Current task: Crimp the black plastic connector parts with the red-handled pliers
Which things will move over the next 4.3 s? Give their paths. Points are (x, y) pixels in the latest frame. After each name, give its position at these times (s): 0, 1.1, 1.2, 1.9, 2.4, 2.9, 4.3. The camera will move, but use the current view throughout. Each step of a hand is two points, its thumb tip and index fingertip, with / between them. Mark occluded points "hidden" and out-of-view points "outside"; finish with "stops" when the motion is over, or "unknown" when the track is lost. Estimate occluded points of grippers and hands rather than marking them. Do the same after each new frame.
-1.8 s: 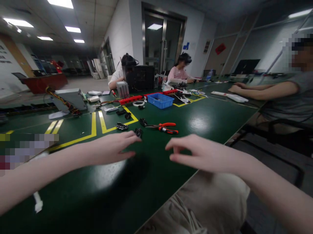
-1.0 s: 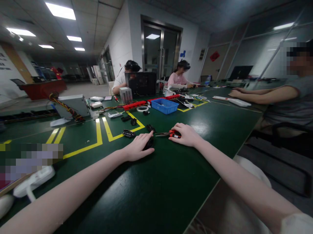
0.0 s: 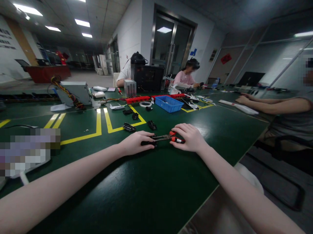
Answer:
right hand: (171, 142)/(171, 132) (172, 140)/(172, 130) (172, 140)/(172, 130) (172, 143)/(175, 135) stops

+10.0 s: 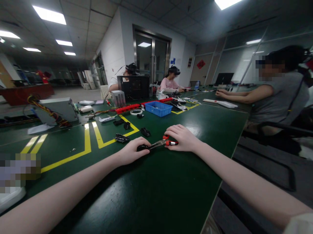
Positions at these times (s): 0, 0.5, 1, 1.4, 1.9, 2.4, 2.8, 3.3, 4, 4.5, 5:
red-handled needle-nose pliers: (163, 142) (158, 137) (158, 135) (159, 139) stops
left hand: (149, 151)/(152, 147) (150, 150)/(153, 147) (148, 150)/(153, 147) (148, 151)/(152, 149) (149, 153)/(152, 150) (152, 153)/(152, 150) stops
right hand: (167, 145)/(165, 136) (161, 130)/(155, 130) (157, 137)/(157, 132) (158, 139)/(160, 134) (158, 141)/(161, 136) (159, 140)/(163, 136) (160, 141)/(163, 137) (160, 140)/(162, 135) (158, 144)/(161, 138) stops

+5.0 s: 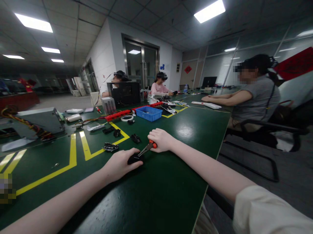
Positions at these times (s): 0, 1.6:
left hand: (141, 162)/(141, 154) (160, 191)/(175, 183)

